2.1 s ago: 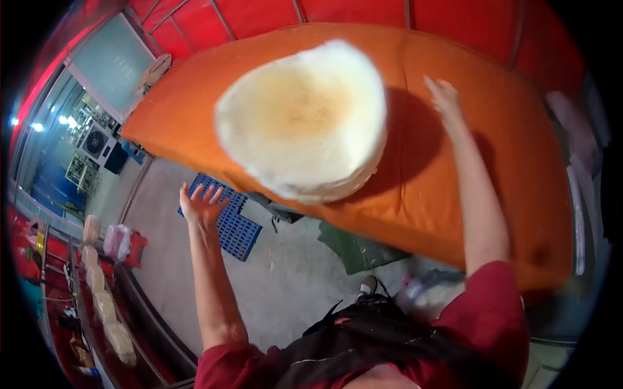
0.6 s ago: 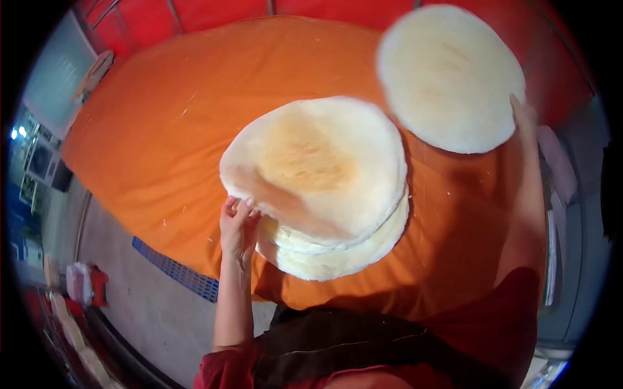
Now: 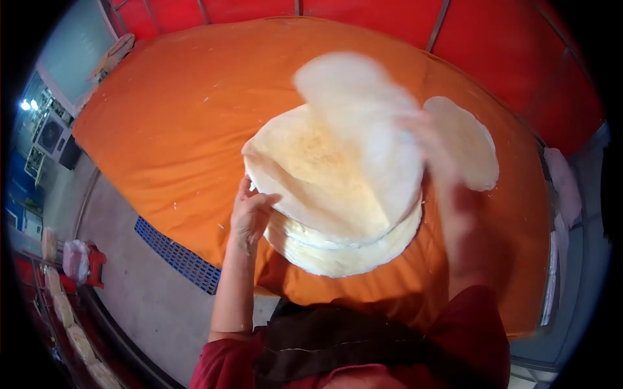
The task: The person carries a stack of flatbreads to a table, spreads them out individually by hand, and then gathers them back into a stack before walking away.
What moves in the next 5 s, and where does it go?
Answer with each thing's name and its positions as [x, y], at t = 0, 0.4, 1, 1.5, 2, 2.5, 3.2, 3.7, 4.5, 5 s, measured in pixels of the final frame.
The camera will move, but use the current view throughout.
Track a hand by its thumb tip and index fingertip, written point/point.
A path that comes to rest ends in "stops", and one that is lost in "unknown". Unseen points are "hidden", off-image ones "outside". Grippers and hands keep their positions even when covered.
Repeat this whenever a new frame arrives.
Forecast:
stack of flatbreads: [331, 194] [346, 187] [360, 181] [419, 175] [386, 180] [359, 181] [334, 185] [356, 187] [346, 189] [342, 185]
thin round flatbread: [362, 126] [500, 185] [487, 207] stops
thin round flatbread: hidden hidden [422, 97] [522, 165] stops
thin round flatbread: hidden hidden hidden [375, 155] [526, 162] [540, 227] stops
thin round flatbread: hidden hidden hidden hidden hidden hidden [337, 171] [509, 192] [510, 282] [510, 282]
thin round flatbread: hidden hidden hidden hidden hidden hidden hidden hidden [347, 168] [545, 201]
left hand: [270, 198]/[261, 169] [292, 171]/[276, 165] [262, 183]/[271, 176] [282, 157]/[313, 159] [267, 198]/[265, 194] [268, 187]/[262, 179] [270, 181]/[264, 166] [257, 180]/[260, 176] [262, 172]/[263, 169] [252, 173]/[251, 171]
right hand: [400, 122]/[393, 124] [531, 212]/[537, 211] [508, 106]/[504, 108] [395, 185]/[400, 194] [559, 211]/[558, 206] [301, 206]/[317, 165] [280, 184]/[283, 187] [563, 257]/[562, 250] [309, 166]/[307, 172] [576, 246]/[574, 246]

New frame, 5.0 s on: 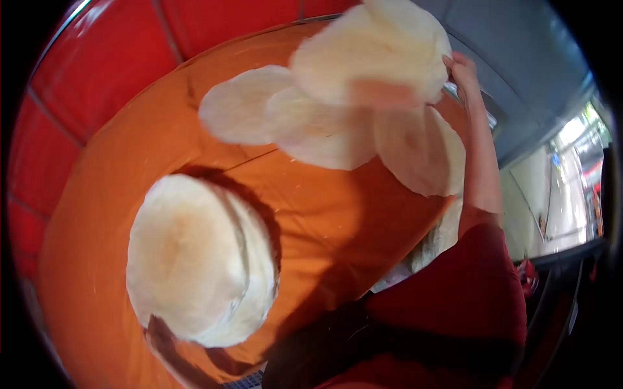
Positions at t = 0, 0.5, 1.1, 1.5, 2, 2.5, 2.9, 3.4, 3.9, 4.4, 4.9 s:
stack of flatbreads: [198, 259] [200, 258] [190, 268] [190, 270] [192, 269] [199, 276] [195, 259] [194, 252] [195, 258] [194, 257] [194, 268]
thin round flatbread: [372, 56] [463, 113] stops
thin round flatbread: hidden hidden [186, 253] [185, 258] [184, 254] [177, 225] [345, 73] [352, 77] stops
thin round flatbread: hidden hidden hidden hidden hidden hidden hidden [188, 248] [255, 62] [277, 60] [277, 60]
thin round flatbread: hidden hidden hidden hidden hidden hidden hidden hidden hidden [182, 247] [184, 261]
left hand: [151, 318]/[150, 317] [154, 317]/[150, 307] [153, 320]/[149, 310] [159, 308]/[150, 309] [146, 304]/[148, 302] [143, 316]/[146, 314] [131, 324]/[145, 310] [122, 318]/[137, 299] [152, 325]/[151, 324] [158, 327]/[149, 316] [157, 321]/[146, 311]
right hand: [441, 57]/[439, 59] [232, 186]/[244, 191] [157, 313]/[161, 312] [144, 304]/[155, 301] [141, 294]/[149, 298] [150, 182]/[151, 187] [362, 54]/[358, 54] [150, 291]/[154, 290] [275, 18]/[274, 23] [151, 317]/[146, 285] [145, 312]/[147, 300]

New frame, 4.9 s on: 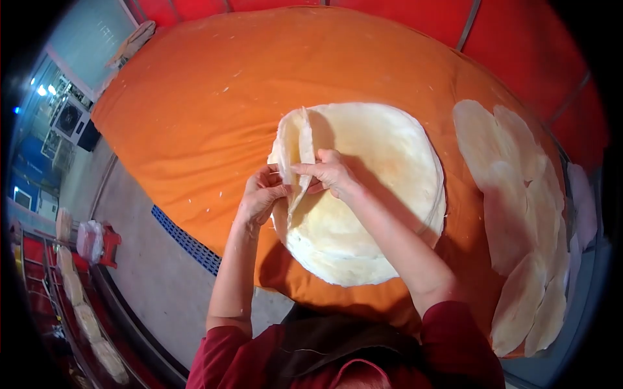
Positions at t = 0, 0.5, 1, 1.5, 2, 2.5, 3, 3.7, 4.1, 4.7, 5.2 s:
stack of flatbreads: [360, 193] [361, 191] [344, 196] [360, 190] [380, 199] [358, 190] [358, 189] [357, 191] [353, 203] [342, 173] [342, 173]
thin round flatbread: [358, 177] [361, 176] [444, 143] [486, 297] [490, 299] [490, 299] [490, 299] [490, 299] hidden hidden hidden
thin round flatbread: hidden hidden hidden hidden [373, 175] [565, 283] [535, 320] stops
thin round flatbread: hidden hidden hidden hidden hidden hidden hidden [361, 174] [424, 123] [489, 293] [489, 293]
thin round flatbread: hidden hidden hidden hidden hidden hidden hidden hidden hidden [413, 245] [420, 256]
left hand: [292, 187]/[289, 167] [292, 170]/[295, 166] [261, 171]/[270, 169] [260, 160]/[273, 160] [283, 160]/[301, 163] [260, 167]/[251, 158] [278, 178]/[285, 175] [274, 182]/[284, 170] [280, 185]/[285, 168] [350, 178]/[372, 186] [382, 226]/[405, 209]
right hand: [293, 169]/[301, 162] [303, 163]/[303, 162] [508, 112]/[499, 104] [497, 349]/[501, 346] [330, 171]/[332, 165] unknown

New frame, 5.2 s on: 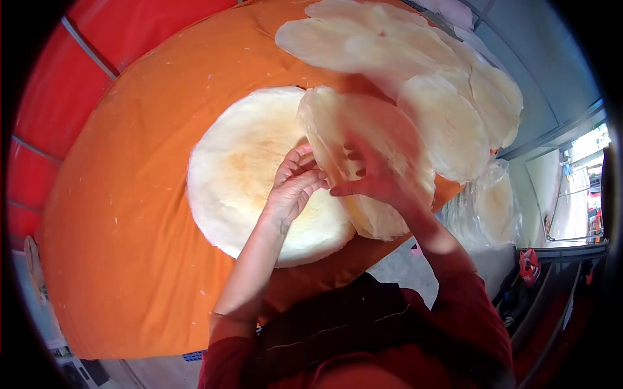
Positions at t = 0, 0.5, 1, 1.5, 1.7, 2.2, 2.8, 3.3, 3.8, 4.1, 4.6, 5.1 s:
stack of flatbreads: [261, 175] [261, 175] [261, 175] [261, 175] [261, 175] [261, 175] [261, 175] [261, 175] [261, 175] [281, 177] stops
thin round flatbread: [368, 160] [372, 159] [363, 156] outside [248, 43] [248, 43] [248, 43] [248, 43] [248, 43] [248, 43] hidden hidden
thin round flatbread: hidden hidden hidden [307, 162] [300, 156] [323, 153] [387, 126] outside [284, 22] [284, 22] hidden hidden
thin round flatbread: hidden hidden hidden hidden hidden hidden [305, 168] [293, 152] [320, 140] [397, 24] [331, 73] [331, 73]
left hand: [319, 175]/[318, 146] [335, 166]/[331, 142] [332, 156]/[327, 143] [253, 177]/[248, 165] [246, 179]/[245, 166] [290, 156]/[285, 133] [258, 185]/[258, 179] [241, 183]/[248, 177] [274, 164]/[275, 153] [224, 228]/[200, 220] [212, 225]/[214, 213] [215, 241]/[217, 215]
right hand: [333, 194]/[348, 138] [343, 176]/[351, 145] [379, 130]/[368, 111] outside [241, 21]/[243, 5] [285, 188]/[289, 108] [410, 73]/[409, 70] outside [333, 107]/[320, 93] outside [257, 235]/[238, 169] [240, 260]/[227, 204]

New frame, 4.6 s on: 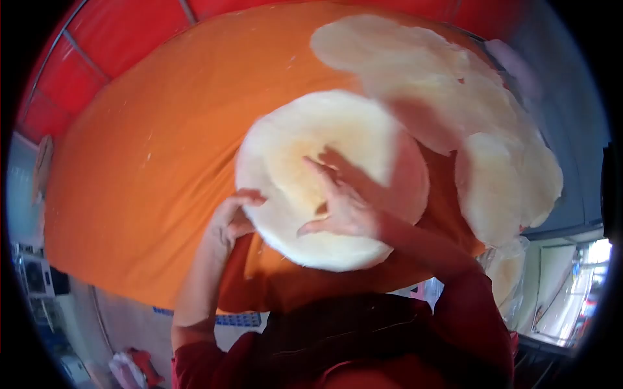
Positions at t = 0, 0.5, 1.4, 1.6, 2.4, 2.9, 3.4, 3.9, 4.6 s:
stack of flatbreads: [331, 180] [325, 181] [330, 182] [329, 182] [329, 184] [325, 190] [204, 219] [193, 232] [197, 226]
thin round flatbread: hidden [298, 179] [308, 180] [312, 178] [337, 174] [373, 175] [445, 210] [370, 269] [370, 269]
left hand: [258, 200]/[262, 190] [256, 216]/[264, 192] [263, 211]/[269, 202] [264, 212]/[270, 202] [272, 221]/[275, 199] [269, 200]/[271, 185] [129, 232]/[137, 227] [134, 272]/[127, 251] [143, 264]/[136, 246]
right hand: [305, 227]/[310, 158] [274, 244]/[283, 186] [274, 223]/[292, 217] [281, 222]/[302, 201] [303, 207]/[309, 210] [332, 170]/[334, 168] [507, 239]/[511, 235] [168, 284]/[170, 231] [161, 281]/[166, 233]

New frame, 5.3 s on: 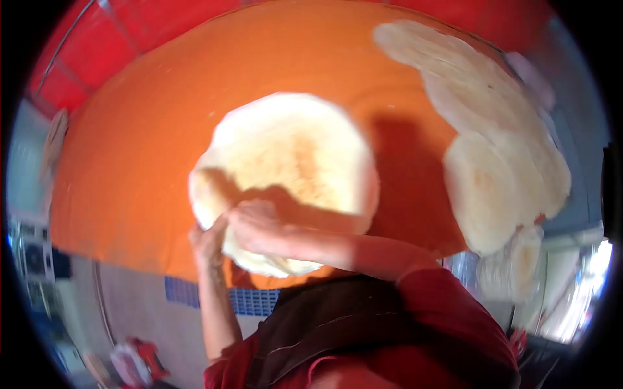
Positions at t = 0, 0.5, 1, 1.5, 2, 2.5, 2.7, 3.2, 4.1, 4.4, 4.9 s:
stack of flatbreads: [287, 180] [289, 181] [283, 185] [287, 183] [292, 176] [285, 181] [282, 184] [283, 181] [274, 190] [289, 175] [307, 151]
thin round flatbread: [290, 173] [428, 116] [434, 136] stops
thin round flatbread: hidden hidden [289, 178] [297, 176] [380, 46] [377, 81] [377, 81] [377, 81] [377, 81] [377, 81] hidden
thin round flatbread: hidden hidden hidden hidden hidden [292, 167] [284, 171] [285, 170] [341, 82] [376, 24] [388, 46]
left hand: [227, 215]/[218, 204] [212, 230]/[216, 212] [247, 213]/[225, 194] [228, 217]/[225, 208] [218, 239]/[220, 215] [269, 212]/[226, 194] [265, 218]/[227, 199] [226, 212]/[225, 208] [221, 234]/[215, 214] [219, 230]/[215, 213] [188, 212]/[226, 189]
right hand: [233, 227]/[240, 220] [481, 100]/[478, 93] [245, 239]/[255, 167] [253, 204]/[252, 207] outside [262, 214]/[259, 160] [249, 210]/[250, 189] [246, 177]/[243, 181] [336, 7]/[328, 12] outside [310, 106]/[305, 92]

